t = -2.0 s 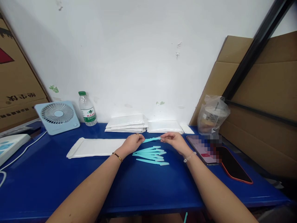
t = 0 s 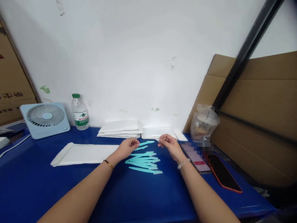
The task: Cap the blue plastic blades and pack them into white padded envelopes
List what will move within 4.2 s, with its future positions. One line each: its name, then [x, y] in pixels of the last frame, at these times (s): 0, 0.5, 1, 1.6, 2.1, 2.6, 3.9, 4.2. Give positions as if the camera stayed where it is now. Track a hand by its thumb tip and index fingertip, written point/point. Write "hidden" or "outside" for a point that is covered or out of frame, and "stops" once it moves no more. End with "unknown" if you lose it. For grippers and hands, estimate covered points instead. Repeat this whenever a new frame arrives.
bunch of blue plastic blades: [144, 162] [144, 162] [144, 162] [144, 162] [147, 163] [147, 160] [142, 143] [152, 140]
blue plastic blade: [146, 143] [146, 145] [141, 149] hidden hidden hidden hidden hidden
clear plastic blade cap: [158, 140] [152, 144] hidden hidden hidden hidden hidden hidden
left hand: [140, 145]/[139, 146] [140, 147]/[140, 148] [136, 149]/[136, 149] [138, 148]/[138, 152] [141, 170]/[142, 156] [144, 164]/[144, 159] [150, 144]/[151, 140] [136, 166]/[139, 137]
right hand: [161, 140]/[161, 140] [155, 145]/[155, 144] [160, 145]/[161, 146] [153, 149]/[152, 150] [153, 174]/[146, 153] [151, 163]/[147, 160] [139, 156]/[135, 144] [147, 144]/[144, 144]

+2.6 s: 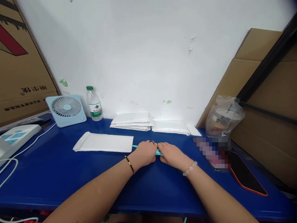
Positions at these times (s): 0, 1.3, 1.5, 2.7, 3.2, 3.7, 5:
white padded envelope: [104, 143] [104, 143] [104, 143] [142, 133] [153, 139] [151, 133] [154, 141]
bunch of blue plastic blades: [157, 152] [153, 135] [164, 133] [167, 142] [206, 137] [170, 122] hidden
left hand: [154, 155]/[155, 151] [162, 136]/[163, 133] [147, 157]/[149, 129] [143, 125]/[145, 126] [152, 128]/[158, 125] [150, 126]/[153, 121] [154, 143]/[150, 136]
right hand: [162, 155]/[158, 151] [150, 148]/[146, 136] [158, 136]/[155, 136] [162, 143]/[159, 138] [190, 127]/[172, 126] [153, 133]/[151, 119] [182, 164]/[182, 139]

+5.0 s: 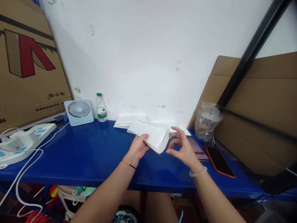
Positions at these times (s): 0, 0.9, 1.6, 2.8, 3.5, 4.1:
white padded envelope: [150, 134] [141, 150] [131, 119] [132, 117] [139, 116] [139, 116]
white padded envelope: [173, 126] [173, 126] [173, 126] [159, 124] [142, 127] [137, 124]
left hand: [150, 136]/[147, 131] [147, 162]/[131, 142] [138, 131]/[131, 120] [132, 128]/[131, 124] [140, 121]/[137, 119] [133, 116]/[132, 112]
right hand: [168, 147]/[168, 131] [152, 168]/[150, 161] [145, 116]/[147, 117] [173, 129]/[169, 127] [157, 135]/[154, 130] [154, 149]/[153, 135]

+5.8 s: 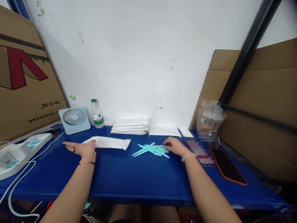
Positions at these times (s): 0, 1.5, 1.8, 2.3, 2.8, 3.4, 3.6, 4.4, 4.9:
left hand: [100, 131]/[103, 128] [151, 145]/[151, 146] [149, 145]/[147, 147] [149, 148]/[148, 148] [149, 146]/[147, 144] [147, 145]/[146, 144] [150, 152]/[148, 149] [149, 147]/[148, 144] [146, 146]/[146, 147]
right hand: [165, 147]/[164, 146] [163, 150]/[165, 150] [162, 148]/[162, 148] [158, 150]/[160, 150] [163, 151]/[165, 149] [163, 146]/[164, 147] [160, 156]/[162, 154] [164, 155]/[165, 153] [165, 147]/[165, 148]

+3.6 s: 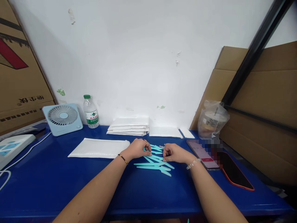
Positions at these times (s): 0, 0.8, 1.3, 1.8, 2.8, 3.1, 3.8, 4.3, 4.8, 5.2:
left hand: [152, 156]/[150, 152] [151, 151]/[149, 147] [147, 149]/[147, 150] [155, 161]/[152, 159] [154, 169]/[152, 165] [150, 157]/[148, 156] [151, 154]/[148, 154] [147, 145]/[146, 146] stops
right hand: [163, 161]/[165, 158] [168, 159]/[169, 157] [168, 150]/[168, 152] [161, 161]/[162, 161] [166, 170]/[165, 166] [166, 157]/[167, 156] [164, 152]/[163, 154] [167, 139]/[166, 136] [167, 139]/[166, 139] [166, 140]/[166, 140]

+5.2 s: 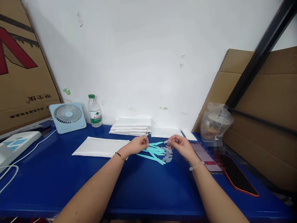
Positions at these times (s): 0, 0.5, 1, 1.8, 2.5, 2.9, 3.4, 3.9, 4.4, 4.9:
bunch of blue plastic blades: [154, 153] [154, 153] [154, 153] [159, 158] [153, 159] stops
blue plastic blade: hidden hidden hidden hidden [155, 149] [155, 146] [157, 143] hidden hidden hidden
left hand: [150, 145]/[148, 146] [150, 146]/[148, 147] [151, 146]/[148, 147] [159, 168]/[156, 150] [148, 148]/[148, 150] [147, 146]/[147, 147] [148, 143]/[148, 138] [150, 149]/[151, 145] [151, 150]/[152, 147] [151, 147]/[150, 148]
right hand: [169, 141]/[169, 142] [168, 143]/[168, 143] [168, 140]/[168, 143] [169, 141]/[169, 143] [168, 146]/[168, 148] [168, 144]/[166, 145] [167, 141]/[165, 142] [162, 147]/[159, 146] [164, 151]/[163, 152] [167, 142]/[166, 142]

